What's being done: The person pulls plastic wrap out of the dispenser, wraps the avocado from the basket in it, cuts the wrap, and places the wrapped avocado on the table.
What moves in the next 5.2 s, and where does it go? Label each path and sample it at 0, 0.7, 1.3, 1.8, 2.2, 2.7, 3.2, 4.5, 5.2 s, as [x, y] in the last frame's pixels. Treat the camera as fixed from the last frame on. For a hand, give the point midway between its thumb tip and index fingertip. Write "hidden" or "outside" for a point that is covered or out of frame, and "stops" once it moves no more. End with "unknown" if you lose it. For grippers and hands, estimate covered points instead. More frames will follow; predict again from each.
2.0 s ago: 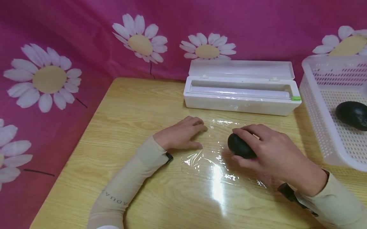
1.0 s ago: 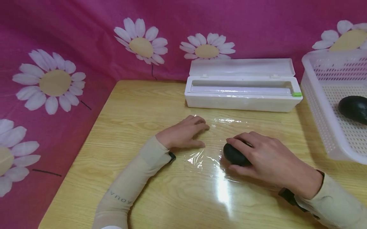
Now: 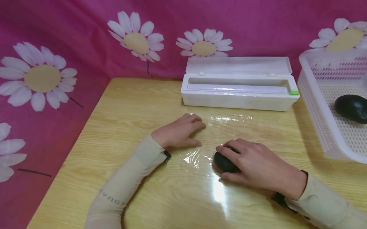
left hand: [205, 135] [205, 134] [204, 130] [206, 133] [200, 161] [198, 173] [197, 171] [197, 168] [198, 165]
right hand: [219, 160] [217, 158] [217, 158] [229, 151] [247, 163] [248, 186] [255, 188] [259, 179] [262, 170]

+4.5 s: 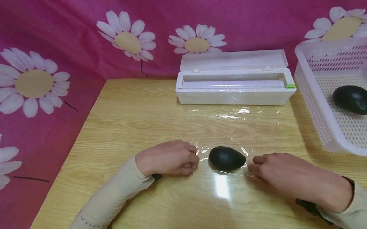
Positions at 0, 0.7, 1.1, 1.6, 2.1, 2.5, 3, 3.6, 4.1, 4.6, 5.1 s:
clear plastic wrap sheet: [229, 135] [230, 134] [231, 131] [232, 128] [232, 126] stops
left hand: [194, 167] [195, 164] [200, 154] [205, 153] [206, 149] [207, 150] [209, 149] [207, 149] [201, 151] [205, 152] [202, 146]
right hand: [257, 176] [259, 167] [257, 161] [249, 154] [247, 152] [246, 152] [231, 160] [229, 157] stops

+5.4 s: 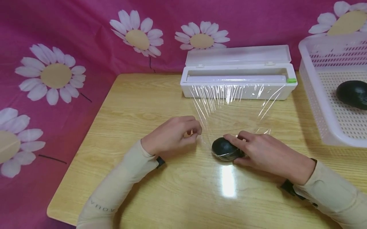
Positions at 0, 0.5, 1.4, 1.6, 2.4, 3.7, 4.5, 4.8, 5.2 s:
left hand: [200, 134] [210, 127] [223, 130] [224, 131] [218, 138] [218, 140] [218, 137] [218, 134] [218, 132]
right hand: [229, 148] [229, 148] [229, 149] [230, 149] [229, 148] [231, 142] [234, 135] [231, 143] [229, 144]

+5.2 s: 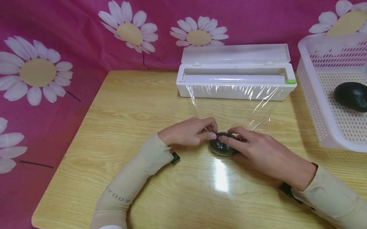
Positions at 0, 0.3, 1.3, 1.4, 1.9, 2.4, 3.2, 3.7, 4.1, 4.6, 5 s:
dark green avocado: [226, 144] [226, 143] [227, 139] [227, 139] [228, 136] [228, 135] [227, 133] [228, 134] [228, 133] [229, 132] [229, 130]
left hand: [216, 134] [217, 132] [221, 139] [220, 139] [221, 135] [219, 133] [218, 133] [219, 133] [218, 133] [221, 129] [223, 129]
right hand: [227, 147] [227, 145] [230, 139] [231, 139] [233, 137] [234, 131] [250, 138] [243, 131] [239, 127] [234, 133] [235, 130]

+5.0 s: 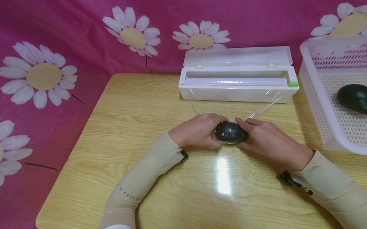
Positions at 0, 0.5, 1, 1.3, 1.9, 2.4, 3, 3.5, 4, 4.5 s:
left hand: [225, 132] [227, 132] [223, 127] [223, 126] [217, 126] [224, 126] [227, 130] [226, 131] stops

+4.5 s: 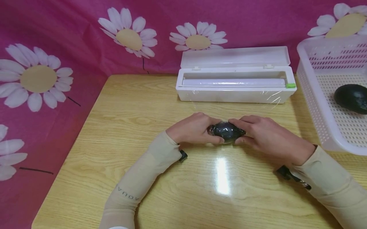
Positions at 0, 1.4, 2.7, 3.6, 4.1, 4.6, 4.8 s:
dark green avocado: [227, 132] [227, 136] stops
right hand: [233, 130] [232, 136] [232, 141] stops

